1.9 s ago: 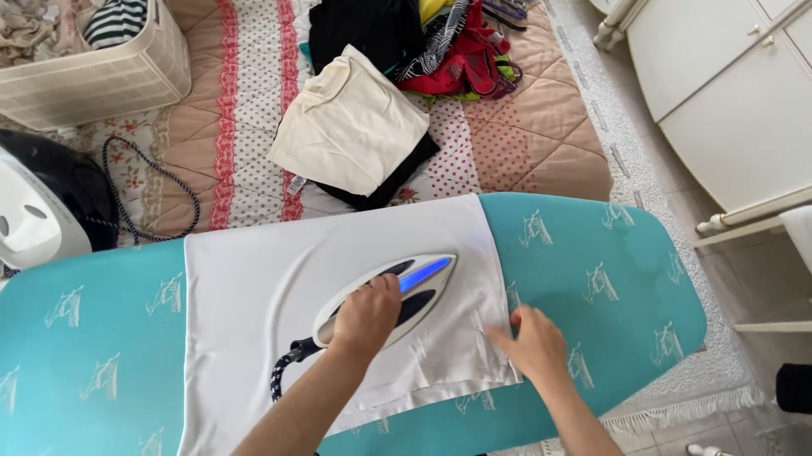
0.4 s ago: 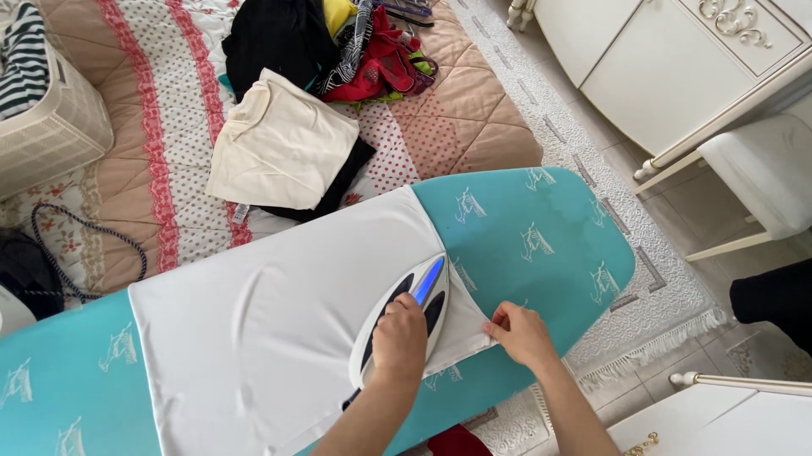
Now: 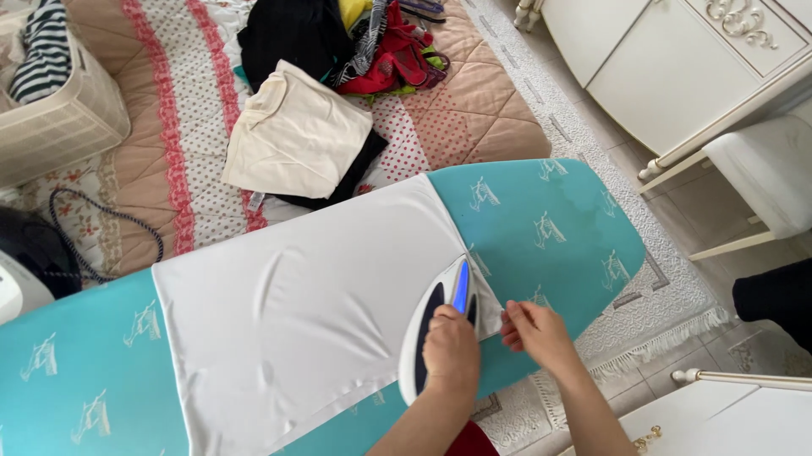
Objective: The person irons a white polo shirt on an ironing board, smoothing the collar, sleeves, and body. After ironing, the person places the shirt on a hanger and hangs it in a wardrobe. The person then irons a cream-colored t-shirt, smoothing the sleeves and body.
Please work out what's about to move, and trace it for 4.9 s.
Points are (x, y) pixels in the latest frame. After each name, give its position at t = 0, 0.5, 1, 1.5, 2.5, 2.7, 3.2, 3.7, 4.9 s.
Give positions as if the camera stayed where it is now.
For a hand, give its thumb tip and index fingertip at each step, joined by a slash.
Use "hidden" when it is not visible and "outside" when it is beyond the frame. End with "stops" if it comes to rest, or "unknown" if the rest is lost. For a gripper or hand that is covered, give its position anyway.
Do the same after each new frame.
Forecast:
white and navy steam iron: (439, 332) (465, 339) (505, 369) (387, 309) (434, 247) (461, 293) (443, 285) (433, 249) (291, 277)
left hand: (452, 325)/(435, 317) (374, 366)/(360, 311) (328, 408)/(335, 382) (298, 420)/(300, 408) (214, 428)/(176, 329) (211, 426)/(179, 329) (407, 183)/(422, 181) (423, 178)/(425, 178) (220, 411)/(173, 391)
right hand: (511, 308)/(509, 319) (455, 340)/(460, 330) (504, 376)/(509, 366) (391, 309)/(378, 298) (432, 243)/(438, 247) (450, 283)/(460, 288) (436, 262)/(442, 273) (421, 231)/(427, 247) (260, 273)/(268, 271)

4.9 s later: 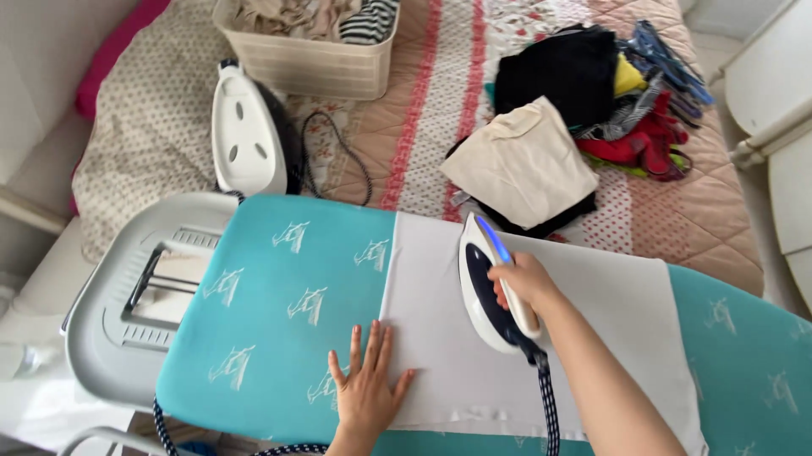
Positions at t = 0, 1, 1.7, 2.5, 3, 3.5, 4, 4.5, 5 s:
white and navy steam iron: (497, 286) (293, 320) (300, 311) (300, 311) (300, 311) (300, 311) (299, 308) (552, 284) (654, 374)
white polo shirt with chest stripes: (539, 339) (539, 339) (521, 338) (564, 400) (574, 376) (572, 386) (553, 362) (553, 362) (531, 351)
left hand: (409, 367)/(382, 327) (316, 390)/(287, 351) (525, 401)/(500, 350) (542, 446)/(519, 397) (421, 413)/(406, 388) (409, 442)/(384, 402) (251, 406)/(229, 383) (369, 287)/(375, 251) (435, 294)/(425, 269)
right hand: (492, 271)/(494, 272) (344, 289)/(347, 289) (625, 369)/(652, 337) (631, 421)/(654, 382) (658, 418)/(684, 384) (634, 441)/(667, 410) (292, 309)/(291, 286) (563, 313)/(588, 299) (658, 366)/(676, 375)

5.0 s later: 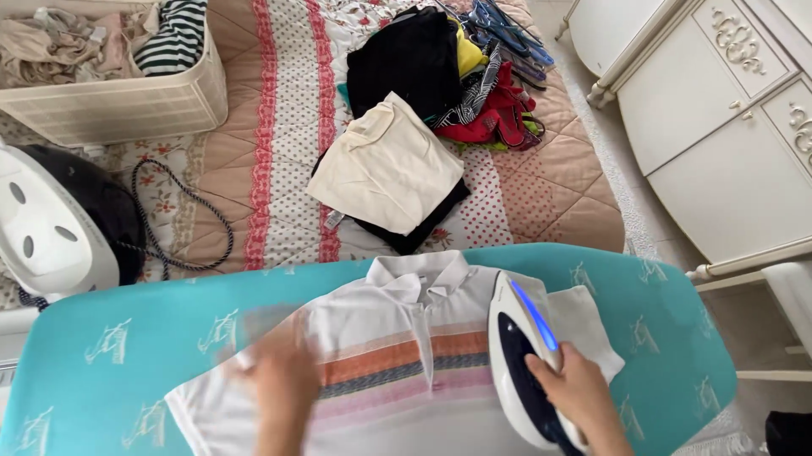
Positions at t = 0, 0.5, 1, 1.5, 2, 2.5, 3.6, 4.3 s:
white and navy steam iron: (533, 365) (511, 362) (493, 323) (479, 315) (459, 294) (435, 316) (399, 384) (388, 359)
white polo shirt with chest stripes: (412, 386) (423, 388) (423, 388) (423, 388) (425, 382) (412, 391) (431, 387) (433, 387)
left hand: (307, 351)/(292, 325) (435, 315)/(441, 302) (406, 292)/(413, 265) (403, 315)/(402, 310) (383, 299)/(355, 281) (349, 283)/(343, 286) (346, 282)/(347, 276) (376, 258)/(371, 257)
right hand: (531, 360)/(551, 360) (511, 359)/(529, 361) (496, 328)/(502, 304) (486, 323)/(489, 302) (461, 296)/(465, 280) (433, 309)/(447, 303) (393, 381)/(406, 374) (380, 364)/(387, 355)

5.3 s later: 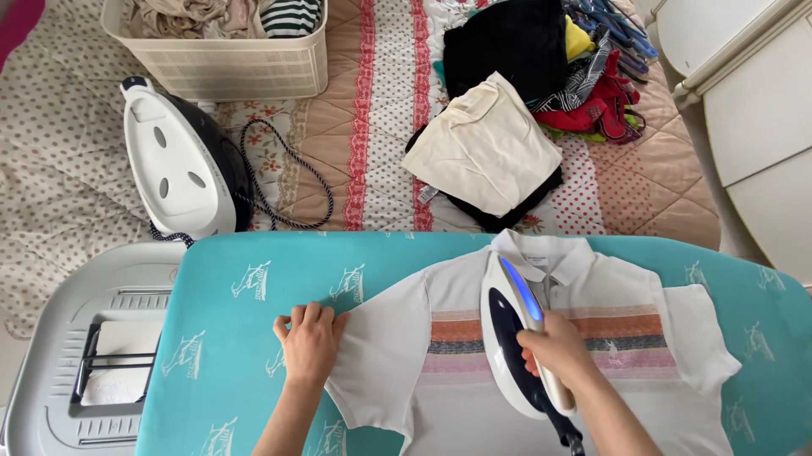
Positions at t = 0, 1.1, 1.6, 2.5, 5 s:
white and navy steam iron: (523, 337) (228, 390) (238, 372) hidden hidden
left hand: (343, 313)/(329, 322) outside/(191, 440) (271, 395)/(212, 392) (709, 333)/(667, 297) unknown
right hand: (522, 337)/(524, 333) (213, 366)/(219, 371) (506, 377)/(495, 374) outside outside

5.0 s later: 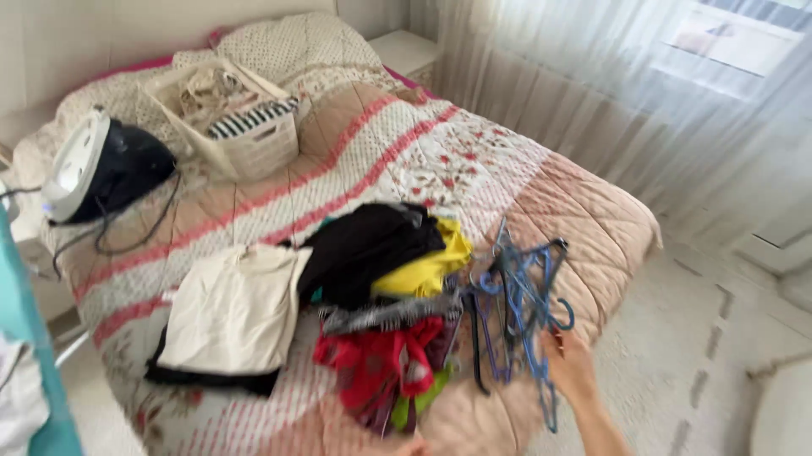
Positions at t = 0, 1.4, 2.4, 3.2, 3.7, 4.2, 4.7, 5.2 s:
white polo shirt with chest stripes: (18, 395) (18, 395) outside outside outside outside outside outside
blue plastic hanger: (539, 336) outside outside outside outside outside outside outside
right hand: (545, 334)/(548, 331) outside outside outside outside outside outside outside

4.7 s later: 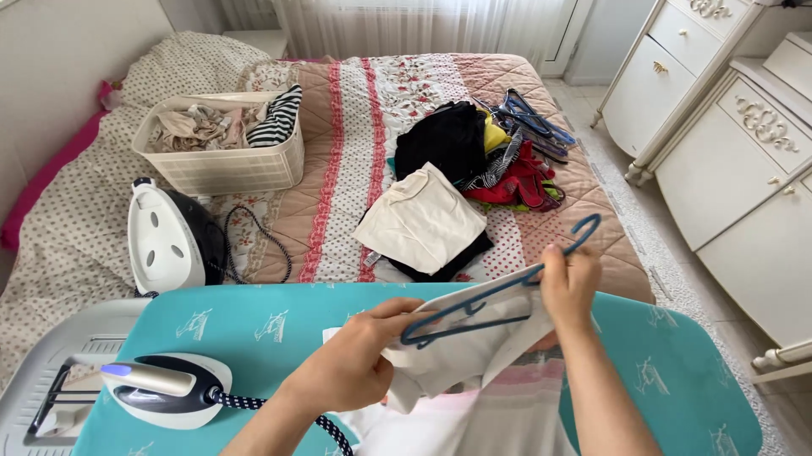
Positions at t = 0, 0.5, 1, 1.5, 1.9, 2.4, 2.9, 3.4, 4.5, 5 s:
white polo shirt with chest stripes: (469, 393) (600, 376) outside outside outside outside outside outside hidden hidden
blue plastic hanger: (507, 298) (648, 304) outside outside outside outside outside outside hidden hidden
left hand: (371, 360)/(438, 315) (578, 300)/(638, 254) outside outside outside outside outside outside (418, 422)/(419, 389) (409, 325)/(405, 296)
right hand: (549, 249)/(540, 269) (664, 283)/(664, 287) outside unknown

